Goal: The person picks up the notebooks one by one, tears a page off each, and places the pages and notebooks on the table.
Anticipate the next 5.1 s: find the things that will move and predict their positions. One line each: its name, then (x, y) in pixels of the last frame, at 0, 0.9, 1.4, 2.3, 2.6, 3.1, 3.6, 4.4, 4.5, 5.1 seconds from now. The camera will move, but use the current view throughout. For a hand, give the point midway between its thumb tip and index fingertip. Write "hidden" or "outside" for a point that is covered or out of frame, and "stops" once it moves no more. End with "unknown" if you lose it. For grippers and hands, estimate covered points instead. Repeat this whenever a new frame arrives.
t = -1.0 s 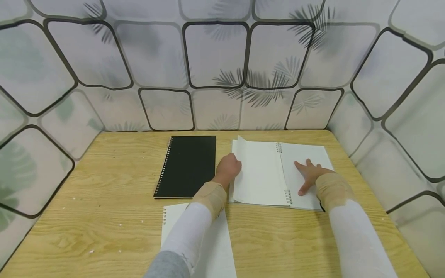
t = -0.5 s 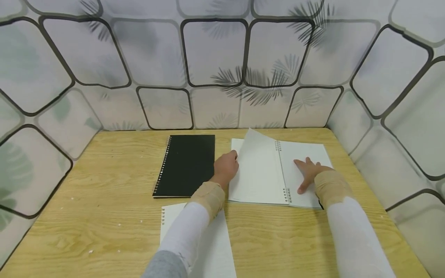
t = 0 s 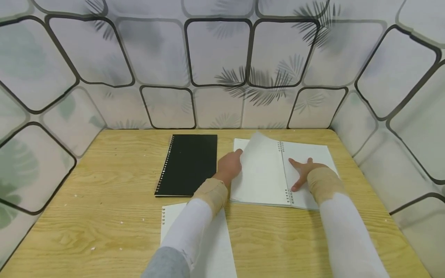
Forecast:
white notebook page: (261, 170) (261, 169) (262, 168) (265, 168) (264, 167) (265, 168) (258, 174) (267, 180) (270, 184) (293, 225)
left hand: (240, 156) (243, 166) (246, 170) (261, 159) (254, 166) (262, 165) (235, 161) (239, 182) (241, 186) (248, 211)

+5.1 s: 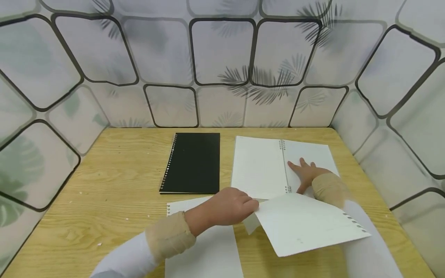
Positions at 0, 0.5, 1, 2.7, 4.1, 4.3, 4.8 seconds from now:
light green spiral notebook: (285, 170) (285, 170) (285, 170) (283, 164) (283, 159) (275, 157) (257, 160)
white notebook page: (297, 220) (305, 235) (299, 245) (279, 241) stops
left hand: (253, 207) (253, 216) (254, 220) (234, 188) (238, 185) (236, 185) (232, 184)
right hand: (292, 178) (291, 178) (291, 178) (328, 172) (329, 139) (305, 134) (262, 140)

